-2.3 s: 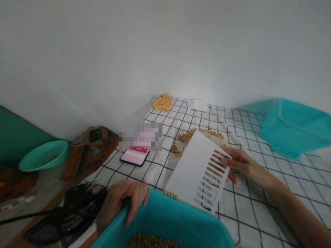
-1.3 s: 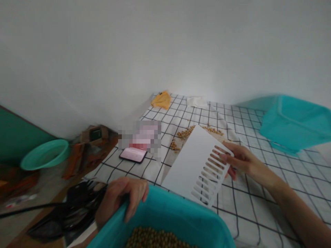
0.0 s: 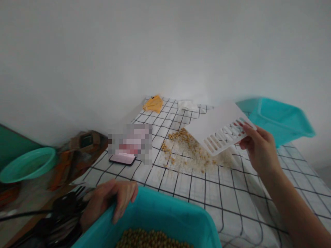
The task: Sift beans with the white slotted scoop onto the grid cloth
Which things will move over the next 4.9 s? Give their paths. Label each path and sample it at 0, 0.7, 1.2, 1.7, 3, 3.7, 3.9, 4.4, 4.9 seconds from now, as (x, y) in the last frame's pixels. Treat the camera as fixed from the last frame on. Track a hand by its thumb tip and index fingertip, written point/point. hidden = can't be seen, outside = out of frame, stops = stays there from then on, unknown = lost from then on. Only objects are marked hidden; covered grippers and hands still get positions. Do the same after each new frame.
white slotted scoop: (220, 128) (220, 134) (221, 134) (219, 149) (224, 131) (223, 127) (219, 142) (219, 141) (231, 145)
teal plastic tub of beans: (153, 225) hidden hidden (183, 240) (186, 238) (188, 244) (186, 243) outside (184, 246)
right hand: (241, 126)/(238, 130) (245, 124)/(236, 130) (247, 123)/(239, 130) (241, 131)/(233, 139) (250, 123)/(239, 128) (242, 124)/(237, 128) (237, 127)/(232, 130) (238, 130)/(234, 129) (250, 137)/(247, 130)

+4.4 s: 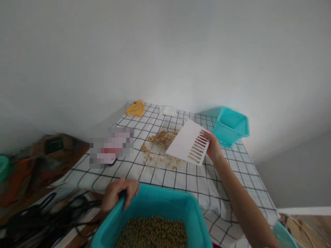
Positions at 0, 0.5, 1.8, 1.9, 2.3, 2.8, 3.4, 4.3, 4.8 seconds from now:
white slotted scoop: (189, 143) (198, 145) (191, 151) (191, 151) (183, 160) (181, 163) (180, 165) (180, 164) (192, 133)
teal plastic tub of beans: (154, 223) (154, 221) (152, 226) stops
right hand: (202, 134)/(200, 133) (210, 139)/(209, 134) (203, 143)/(201, 136) (202, 143)/(200, 137) (195, 149)/(191, 142) (193, 154)/(186, 148) (192, 154)/(185, 150) (193, 155)/(188, 153) (208, 130)/(205, 130)

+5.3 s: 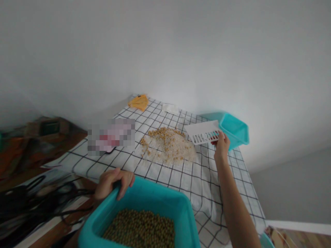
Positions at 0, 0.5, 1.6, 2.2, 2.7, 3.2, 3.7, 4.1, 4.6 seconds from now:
white slotted scoop: (203, 132) (203, 133) (195, 125) (187, 126) (196, 126) (192, 129) stops
right hand: (220, 130)/(216, 134) (218, 131)/(214, 134) (207, 134)/(210, 126) (201, 136)/(201, 133) (208, 131)/(205, 138) (206, 132)/(203, 134) (204, 133)/(203, 136) (203, 134)/(204, 139) (203, 134)/(202, 137)

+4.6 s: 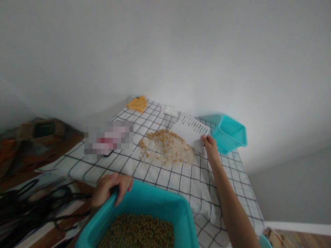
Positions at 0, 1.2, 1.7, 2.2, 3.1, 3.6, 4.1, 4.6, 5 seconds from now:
white slotted scoop: (190, 132) (184, 133) (182, 135) (197, 130) (187, 134) (186, 132) (182, 134) (174, 140) (185, 132)
right hand: (202, 136)/(201, 139) (198, 137)/(195, 137) (197, 137)/(194, 136) (207, 136)/(205, 136) (194, 138)/(196, 135) (190, 140)/(194, 135) (194, 138)/(195, 133) (188, 142)/(189, 139) (197, 137)/(197, 133)

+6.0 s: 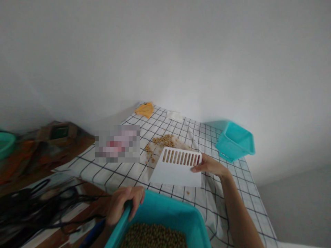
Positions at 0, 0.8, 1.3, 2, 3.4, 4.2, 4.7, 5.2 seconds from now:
white slotted scoop: (177, 167) (176, 178) (182, 161) (191, 166) (175, 177) (177, 156) (198, 153) (191, 156)
teal plastic tub of beans: (157, 227) (164, 230) (161, 233) outside outside (138, 239) (139, 236) (138, 236)
left hand: (131, 184)/(130, 222) (131, 189)/(136, 227) (133, 188)/(132, 224) (157, 212)/(156, 245) (92, 207)/(96, 247) (111, 173)/(107, 212) (118, 176)/(114, 212) (120, 174)/(114, 212)
right hand: (191, 172)/(186, 165) (194, 193)/(181, 177) (197, 173)/(187, 163) (207, 177)/(198, 168) (189, 180)/(187, 174) (189, 161)/(190, 157) (209, 158)/(210, 153) (204, 160)/(204, 157)

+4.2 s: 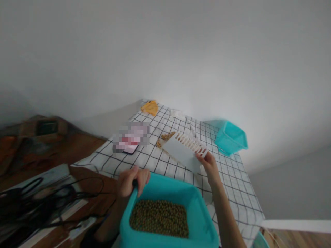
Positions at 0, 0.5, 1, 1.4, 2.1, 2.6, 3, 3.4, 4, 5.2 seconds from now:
white slotted scoop: (185, 151) (201, 148) (196, 151) (195, 152) (195, 151) (193, 153) (193, 153) (192, 155) stops
right hand: (196, 155)/(195, 151) (212, 152)/(212, 148) (208, 154)/(207, 151) (206, 155)/(206, 153) (207, 156)/(206, 154) (205, 157)/(204, 155) (206, 157)/(205, 156) (205, 158)/(204, 157) stops

